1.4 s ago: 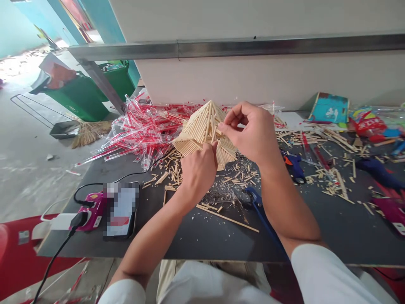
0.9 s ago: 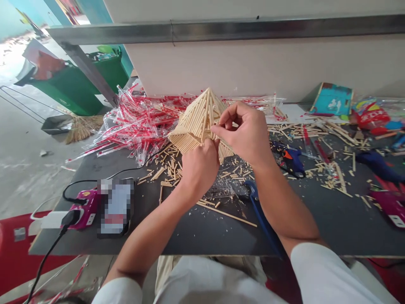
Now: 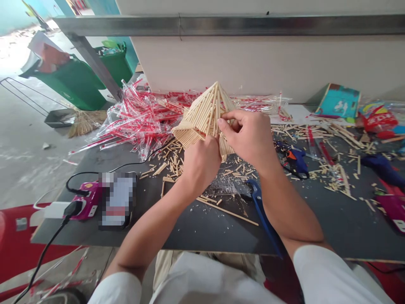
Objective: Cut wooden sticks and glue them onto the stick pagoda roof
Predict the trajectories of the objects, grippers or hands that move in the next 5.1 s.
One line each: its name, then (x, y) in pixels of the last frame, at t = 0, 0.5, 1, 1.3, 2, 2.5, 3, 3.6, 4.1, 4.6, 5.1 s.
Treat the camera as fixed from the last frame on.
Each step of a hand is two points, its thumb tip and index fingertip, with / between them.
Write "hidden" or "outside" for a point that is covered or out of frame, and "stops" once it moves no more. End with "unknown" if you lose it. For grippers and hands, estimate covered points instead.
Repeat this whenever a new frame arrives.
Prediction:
wooden stick: (215, 125) (216, 121) (216, 121) (216, 122) (215, 121) (217, 121) (218, 120) (221, 119) (221, 121) (221, 120) (226, 126)
left hand: (215, 140)/(211, 149) (215, 142)/(210, 146) (216, 144)/(211, 144) (217, 146)/(213, 144) (216, 146)/(212, 142) (216, 148)/(214, 144) (218, 146)/(217, 145) (222, 140)/(216, 145) (222, 135)/(218, 143) (224, 134)/(220, 143) (226, 147)/(223, 158)
right hand: (219, 122)/(220, 125) (218, 122)/(216, 128) (217, 121)/(216, 127) (219, 120)/(219, 131) (218, 118)/(218, 130) (220, 117)/(222, 131) (224, 122)/(235, 135) (231, 118)/(233, 133) (249, 108)/(241, 113) (253, 105)/(245, 111) (280, 101)/(265, 108)

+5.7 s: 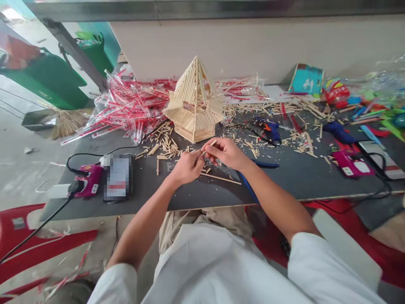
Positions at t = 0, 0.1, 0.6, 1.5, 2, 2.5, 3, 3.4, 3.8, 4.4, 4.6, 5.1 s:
wooden stick: (208, 147) (207, 146) (213, 146) (217, 146) (217, 144) (215, 142) (217, 145) stops
blue-handled cutter: (252, 171) (252, 171) (252, 171) (252, 171) (245, 170) (247, 163) (229, 167) (220, 164) (218, 164) stops
left hand: (203, 159)/(201, 166) (202, 157)/(203, 163) (205, 156)/(207, 161) (207, 155)/(209, 163) (207, 155)/(211, 161) (206, 153)/(211, 162) (208, 155)/(214, 163) (208, 156)/(213, 164) (206, 156)/(211, 164) stops
right hand: (208, 148)/(205, 150) (205, 147)/(203, 151) (209, 147)/(207, 150) (216, 145)/(212, 148) (240, 186)/(254, 158) (253, 171)/(254, 162) (237, 176)/(231, 171) (227, 172)/(221, 167) (224, 172)/(218, 166) (223, 172)/(216, 168) (223, 172)/(217, 168) (220, 171)/(221, 181)

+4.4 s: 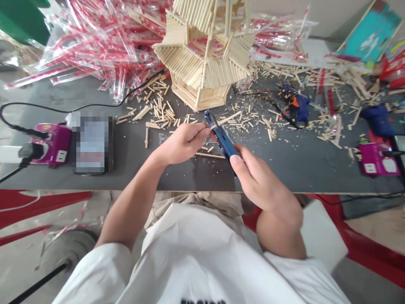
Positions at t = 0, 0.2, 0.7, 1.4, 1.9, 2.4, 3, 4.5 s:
wooden stick: (226, 120) (226, 120) (227, 119) hidden hidden hidden (238, 91) outside
blue-handled cutter: (224, 142) (224, 142) (224, 141) (216, 156) (242, 153) (248, 151) stops
left hand: (211, 132)/(214, 141) (211, 132)/(214, 142) (211, 130)/(213, 142) (200, 156)/(205, 165) (184, 145)/(184, 151) (199, 121)/(195, 122) (236, 97)/(228, 99) (226, 31)/(219, 24)
right hand: (233, 156)/(223, 148) (233, 156)/(223, 148) (229, 154)/(226, 165) (224, 162)/(235, 179) (251, 161)/(258, 175) (246, 161)/(263, 143) (248, 91)/(241, 85) outside

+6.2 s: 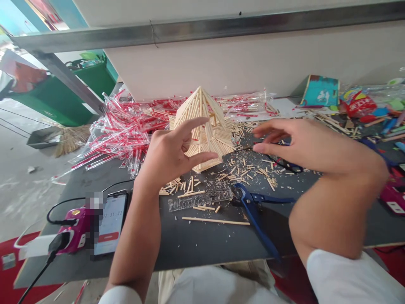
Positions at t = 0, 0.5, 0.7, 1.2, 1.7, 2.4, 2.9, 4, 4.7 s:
wooden stick: (209, 138) (177, 124) (175, 123) (174, 125) (174, 131) stops
blue hot glue gun with orange trigger: (288, 163) (296, 139) (300, 125) (317, 73) (258, 104) (243, 121) (248, 119) (252, 114) (253, 106)
left hand: (217, 158)/(207, 122) (188, 139)/(172, 109) (185, 138)/(172, 110) (184, 140)/(174, 115) (183, 143)/(172, 123) (179, 144)/(170, 122) (183, 143)/(170, 121) stops

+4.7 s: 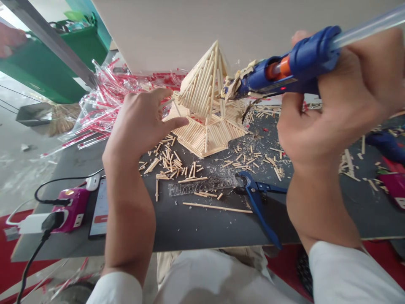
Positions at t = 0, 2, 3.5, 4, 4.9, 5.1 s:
wooden stick: (177, 107) (194, 99) (217, 118) (226, 102) (222, 97) (218, 99)
short wooden stick offcut: hidden (159, 96) (195, 111) hidden hidden hidden
blue hot glue gun with orange trigger: (288, 69) hidden (321, 137) hidden hidden hidden
left hand: (187, 119)/(172, 94) (199, 132)/(197, 67) (225, 128)/(213, 137) (210, 111)/(205, 96) (202, 102)/(199, 81) (202, 102)/(190, 78)

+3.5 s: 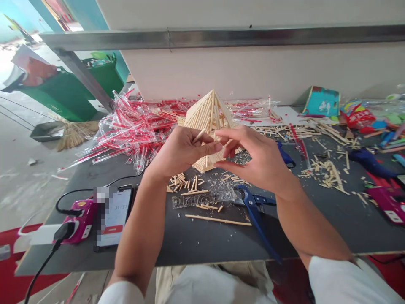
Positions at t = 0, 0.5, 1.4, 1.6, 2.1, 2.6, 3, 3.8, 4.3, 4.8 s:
wooden stick: (215, 142) (222, 130) (218, 126) (216, 127) (214, 128) (215, 128) (215, 128) (216, 130) (218, 126) (218, 125)
left hand: (221, 149)/(213, 155) (210, 136)/(206, 124) (204, 129)/(202, 114) (204, 128)/(195, 111) (204, 128)/(197, 115) (205, 128)/(198, 114) stops
right hand: (218, 166)/(215, 139) (223, 148)/(223, 122) (216, 141)/(217, 116) (216, 138)/(214, 118) (215, 139)/(213, 118) (217, 141)/(212, 118) (216, 139)/(212, 117) (218, 141)/(212, 121) (219, 138)/(212, 111) (221, 137)/(210, 113)

